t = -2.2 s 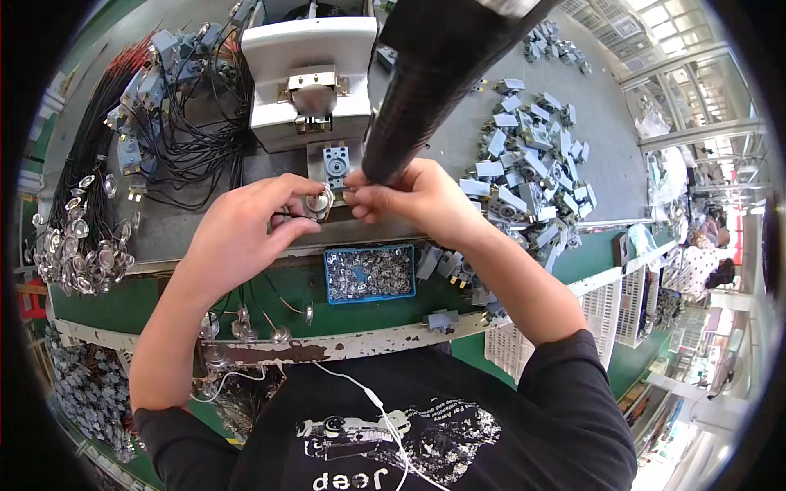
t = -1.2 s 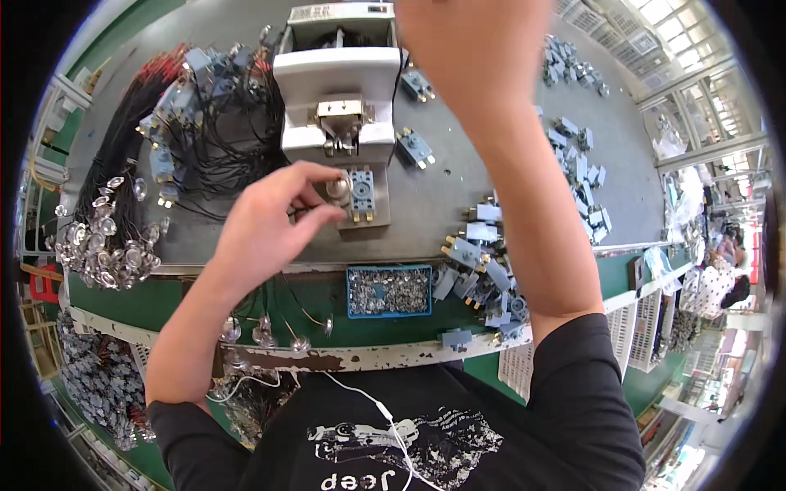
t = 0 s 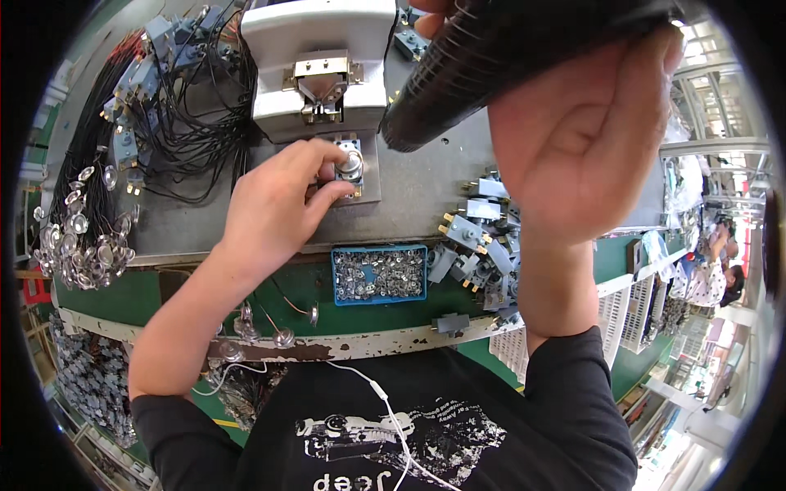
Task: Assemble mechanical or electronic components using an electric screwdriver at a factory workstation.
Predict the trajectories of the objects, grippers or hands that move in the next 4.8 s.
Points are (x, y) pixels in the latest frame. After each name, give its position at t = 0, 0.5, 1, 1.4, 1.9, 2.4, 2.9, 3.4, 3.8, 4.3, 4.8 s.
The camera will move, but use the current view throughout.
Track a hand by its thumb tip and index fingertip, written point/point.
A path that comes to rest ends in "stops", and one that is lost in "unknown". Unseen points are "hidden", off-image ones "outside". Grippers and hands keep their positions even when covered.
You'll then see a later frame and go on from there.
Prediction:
black electric screwdriver: (516, 55) (481, 41) outside outside (436, 1) (369, 7) (360, 23) (341, 26) (322, 18) stops
left hand: (345, 189)/(338, 162) (347, 188)/(336, 168) (351, 186)/(341, 164) (352, 192)/(345, 166) (349, 191)/(340, 167) (346, 188)/(333, 162) (346, 192)/(336, 159) (333, 219)/(340, 203) (332, 217)/(337, 204) (304, 177)/(308, 160) (337, 184)/(334, 176)

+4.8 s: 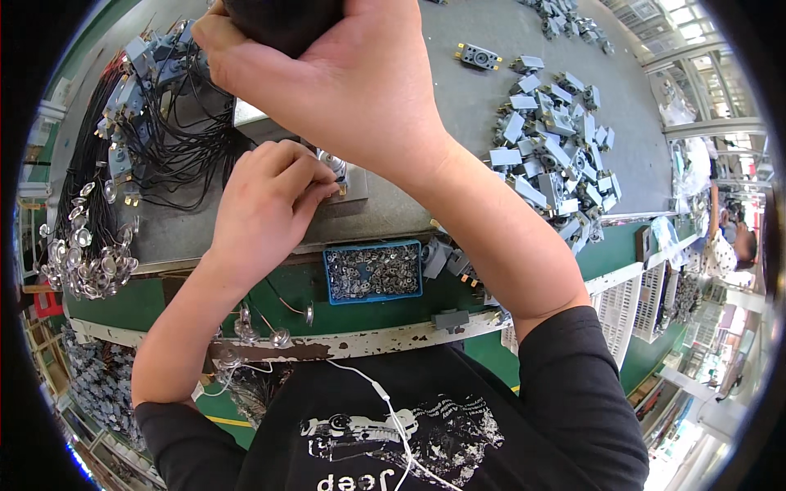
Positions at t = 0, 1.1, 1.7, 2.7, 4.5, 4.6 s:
black electric screwdriver: (289, 25) (244, 25) (438, 9) (432, 12) (501, 4) outside
metal sensor capsule with black lead: (333, 166) (342, 166) (335, 164) (334, 167) (335, 181) (336, 182)
left hand: (323, 184)/(319, 176) (337, 195)/(329, 186) (337, 188)/(322, 164) (338, 188)/(326, 154) (330, 211)/(335, 169) (332, 212)/(338, 172)

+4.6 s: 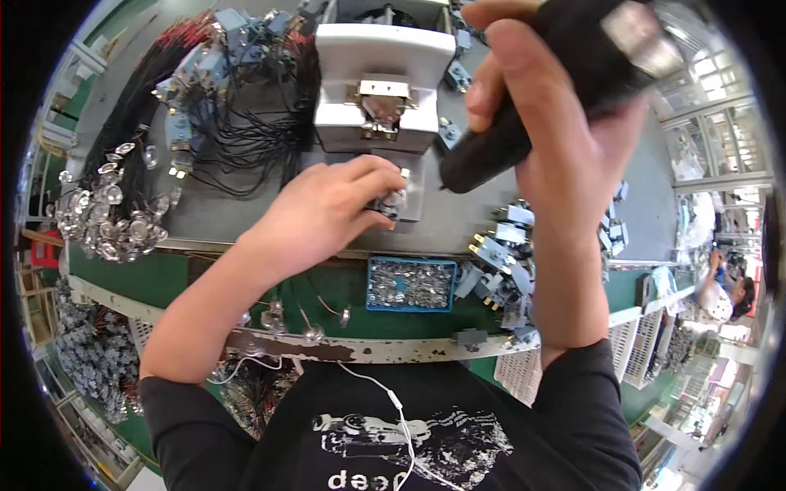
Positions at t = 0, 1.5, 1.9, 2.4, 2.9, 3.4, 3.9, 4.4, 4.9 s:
black electric screwdriver: (565, 80) (551, 57) stops
blue-grey thermostat housing: hidden (404, 193) (393, 187) (392, 181) stops
metal sensor capsule with black lead: hidden hidden (261, 339) (292, 345) (467, 207) (453, 220) (441, 232) (408, 220) (428, 180)
left hand: (382, 223)/(395, 188) (268, 300)/(255, 292) (281, 308)/(275, 293) (268, 315)/(276, 289) (347, 242)/(365, 225) (321, 230)/(337, 226) (353, 233)/(366, 219) (343, 218)/(352, 206) (361, 233)/(361, 225)
right hand: (472, 49)/(474, 16) (425, 211)/(387, 176) (403, 200)/(374, 161) (347, 303)/(288, 284) (426, 233)/(446, 207) (402, 255)/(394, 236) (427, 248)/(412, 204) (414, 209)/(375, 206) (432, 187)/(407, 162)

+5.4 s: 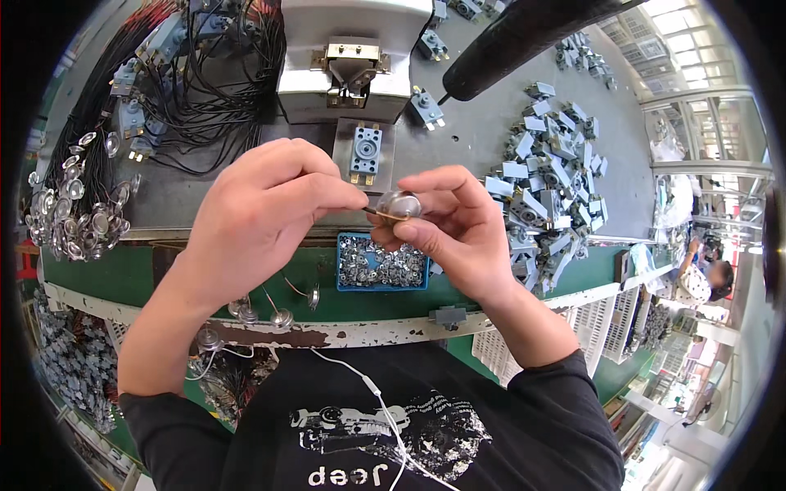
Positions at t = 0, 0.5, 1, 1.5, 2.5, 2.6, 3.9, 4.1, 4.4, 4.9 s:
black electric screwdriver: (522, 37) (522, 37) (522, 37) (522, 37) outside outside (419, 4) (399, 17) (397, 28) (435, 69)
metal sensor capsule with black lead: (399, 209) (367, 229) (364, 223) (363, 148) (366, 146) (362, 145) (365, 148) (365, 146) (363, 150) (361, 144)
left hand: (312, 202)/(347, 199) (318, 248)/(338, 251) (339, 257)/(353, 231) (332, 175)/(349, 148) (351, 171)/(352, 153) (350, 171)/(351, 154) (348, 168)/(352, 149) (350, 169)/(350, 150) (350, 175)/(351, 155) (353, 272)/(359, 263)
right hand: (399, 229)/(394, 176) (368, 240)/(343, 217) (383, 200)/(385, 146) (569, 37)/(680, 19) unknown

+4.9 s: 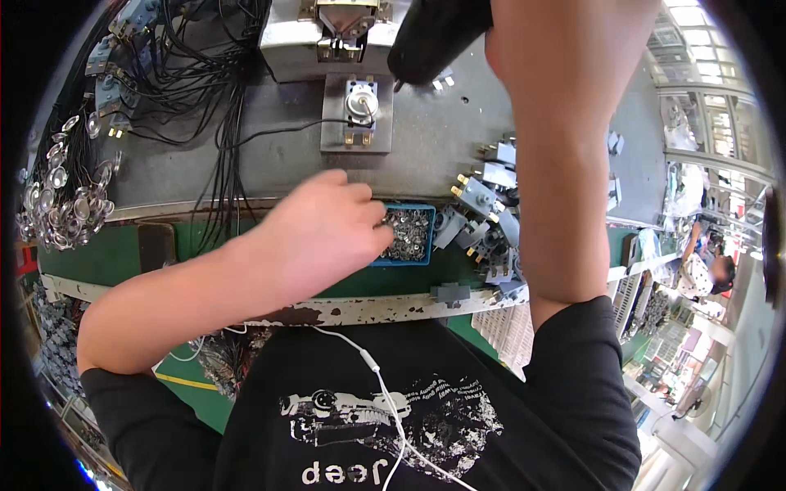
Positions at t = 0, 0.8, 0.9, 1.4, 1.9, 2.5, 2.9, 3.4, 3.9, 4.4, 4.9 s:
black electric screwdriver: (448, 25) outside outside outside (584, 27) (545, 15) outside (514, 5) (535, 3) outside outside
metal sensor capsule with black lead: (361, 104) (361, 104) (361, 104) (366, 108) (362, 110) (349, 116) (358, 119) (354, 117) (363, 120) hidden hidden
blue-grey thermostat housing: (440, 75) (440, 75) (440, 75) (440, 75) (440, 75) (440, 75) (440, 75) (440, 75) (440, 75) (440, 75) (472, 91)
left hand: (350, 246)/(357, 236) (364, 259)/(368, 248) (365, 263)/(369, 253) (345, 150)/(348, 146) (359, 137)/(347, 119) (357, 136)/(351, 100) (345, 143)/(343, 103) (359, 137)/(358, 102) (353, 147)/(366, 108) unknown

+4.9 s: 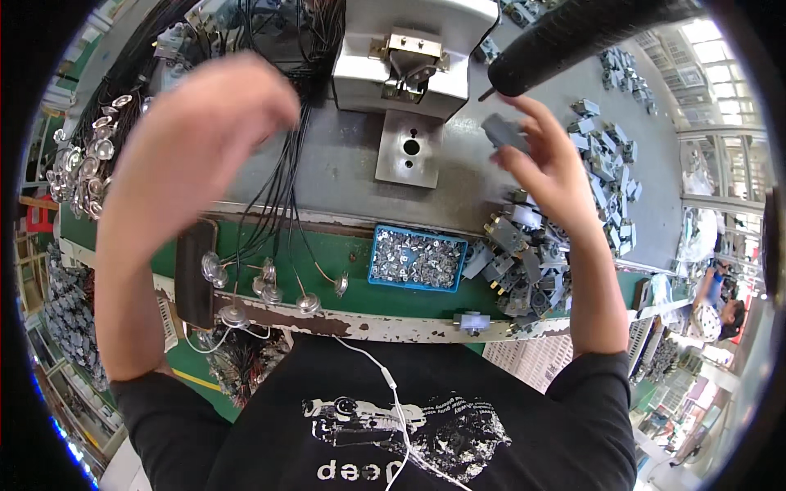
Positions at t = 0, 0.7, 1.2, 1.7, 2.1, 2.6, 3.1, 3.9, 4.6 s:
blue-grey thermostat housing: (505, 134) (401, 164) (421, 147) (410, 140) stops
metal sensor capsule with black lead: hidden hidden hidden hidden hidden hidden (301, 337) (467, 181) (448, 196)
left hand: (264, 119)/(271, 105) (261, 210)/(265, 198) (254, 222)/(270, 206) (264, 228)/(277, 206) (256, 226)/(263, 211) (243, 212)/(255, 201) (312, 207)/(344, 175) (341, 173)/(364, 148) (362, 194)/(386, 188)
right hand: (503, 152)/(494, 97) (392, 191)/(410, 131) (415, 170)/(416, 135) (409, 174)/(426, 138) (300, 275)/(275, 261) (297, 270)/(281, 259) (299, 273)/(289, 234) (441, 200)/(443, 147) (430, 219)/(411, 181)

